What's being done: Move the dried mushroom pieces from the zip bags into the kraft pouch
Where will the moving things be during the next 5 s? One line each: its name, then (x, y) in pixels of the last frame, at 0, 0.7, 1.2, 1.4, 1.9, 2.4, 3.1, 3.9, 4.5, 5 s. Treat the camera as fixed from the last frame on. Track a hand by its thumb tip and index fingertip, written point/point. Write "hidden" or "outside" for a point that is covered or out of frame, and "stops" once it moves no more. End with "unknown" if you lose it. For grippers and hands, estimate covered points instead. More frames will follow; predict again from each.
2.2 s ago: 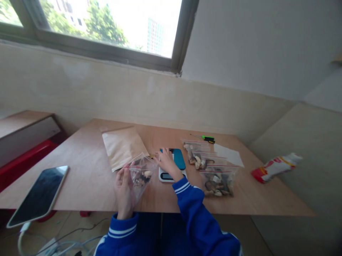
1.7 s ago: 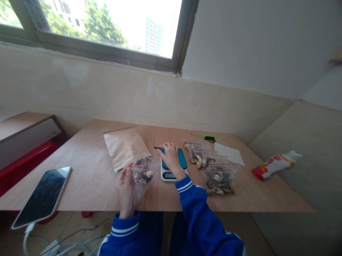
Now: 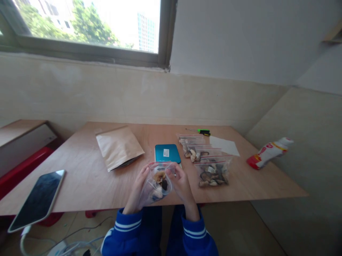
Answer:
clear zip bag of dried mushrooms: (158, 185) (165, 179) (162, 181) (162, 182) (160, 182) (162, 183) (159, 183) (159, 180) (161, 182) (163, 183)
right hand: (167, 168)/(164, 165) (185, 165)/(180, 166) (184, 166)/(181, 168) (184, 167)/(181, 170) (175, 168)/(172, 167) (179, 166)/(176, 166) (176, 169)/(174, 168) (178, 170)/(176, 173) (172, 174)/(170, 171) (175, 172)/(172, 176)

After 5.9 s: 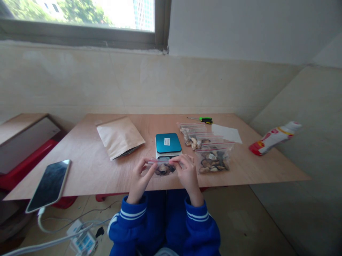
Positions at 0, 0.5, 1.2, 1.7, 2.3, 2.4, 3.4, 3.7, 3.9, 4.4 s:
clear zip bag of dried mushrooms: (164, 169) (163, 169) (164, 172) (163, 171) (162, 171) (162, 172) (163, 173) (165, 175) (163, 176) (158, 173)
left hand: (156, 164)/(155, 165) (157, 164)/(155, 164) (158, 164)/(156, 164) (160, 165)/(158, 166) (159, 165)/(158, 165) (157, 164)/(157, 164) (159, 165)/(159, 165) (161, 166)/(161, 164) (160, 164)/(160, 164) (148, 161)/(149, 162)
right hand: (171, 159)/(170, 164) (168, 161)/(169, 163) (172, 161)/(171, 167) (167, 164)/(165, 167) (167, 164)/(165, 162) (165, 164)/(164, 159) (166, 163)/(166, 165) (169, 161)/(168, 168) (164, 163)/(163, 168) (168, 159)/(167, 166)

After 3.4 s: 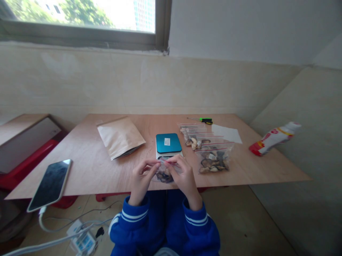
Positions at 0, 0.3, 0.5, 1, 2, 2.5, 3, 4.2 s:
clear zip bag of dried mushrooms: (164, 173) (165, 174) (163, 176) (159, 173) (149, 171) (154, 168) (160, 164) (214, 162)
left hand: (159, 165)/(159, 165) (162, 165)/(161, 164) (160, 164)/(160, 164) (149, 161)/(150, 162) (132, 158)/(131, 161) (132, 156)/(133, 160) (134, 157)/(140, 156) (120, 156)/(127, 155)
right hand: (167, 163)/(166, 165) (169, 161)/(168, 168) (164, 163)/(163, 168) (168, 159)/(167, 166) (164, 166)/(167, 169) (175, 160)/(174, 163) (169, 164)/(170, 158) (221, 161)/(231, 157)

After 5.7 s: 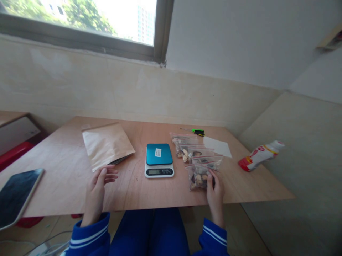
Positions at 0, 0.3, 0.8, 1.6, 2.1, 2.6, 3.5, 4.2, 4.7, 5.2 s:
clear zip bag of dried mushrooms: (203, 177) (202, 178) (201, 176) (146, 188) (140, 186) (137, 177) (128, 181) (138, 182) (139, 180) (136, 179)
kraft paper pouch with red label: (108, 146) (108, 146) (108, 146) (108, 146) (108, 146) (108, 146) (108, 146) (109, 139) (117, 145) (121, 135)
left hand: (107, 169)/(113, 168) (110, 168)/(115, 168) (123, 169)/(129, 169) (147, 179)/(146, 188) (145, 179)/(145, 187) (145, 180)/(144, 189) (111, 177)/(113, 188) (98, 158)/(101, 154) (90, 138)/(92, 134) (106, 123)/(94, 108)
right hand: (210, 176)/(208, 171) (210, 177)/(207, 172) (209, 173)/(203, 168) (159, 181)/(150, 177) (144, 187)/(144, 188) (146, 184)/(147, 188) (146, 173)/(147, 175) (148, 174)/(144, 170) (149, 174)/(148, 168) (138, 167)/(133, 168)

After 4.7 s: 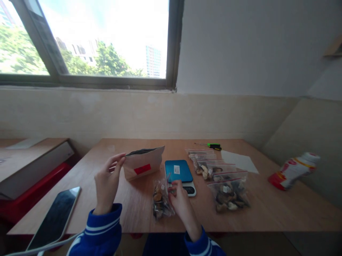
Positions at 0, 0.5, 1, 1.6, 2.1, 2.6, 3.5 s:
clear zip bag of dried mushrooms: (162, 200) (159, 199) (152, 198) (152, 202) (152, 201) (151, 192) (152, 190)
kraft paper pouch with red label: (143, 164) (144, 154) stops
dark dried mushroom piece: hidden hidden hidden (149, 196) (148, 195) (150, 165) hidden
left hand: (124, 159)/(124, 155) (133, 145)/(123, 132) (134, 150)/(121, 137) (143, 203)/(143, 186) (147, 203)/(142, 191) (144, 197)/(139, 185) (143, 197)/(139, 186)
right hand: (171, 193)/(169, 187) (160, 186)/(155, 186) (145, 201)/(145, 197) (145, 205)/(143, 200) (146, 202)/(142, 198) (151, 171)/(146, 163) (140, 143)/(136, 144)

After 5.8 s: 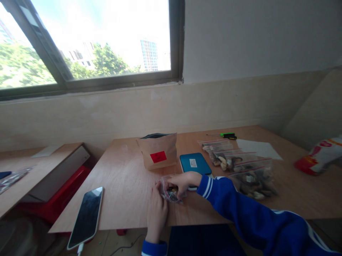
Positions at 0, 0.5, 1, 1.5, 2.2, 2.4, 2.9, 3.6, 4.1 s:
small bunch of dried mushroom pieces: hidden (169, 186) (168, 185) (169, 178) (157, 130) (156, 137) (156, 140) (156, 140) (155, 137)
right hand: (180, 200)/(167, 192) (172, 190)/(166, 191) (168, 193)/(166, 192) (169, 175)/(164, 176) (159, 127)/(156, 128) (159, 135)/(155, 137) (159, 137)/(153, 138) (156, 136)/(153, 140) (154, 133)/(152, 137)

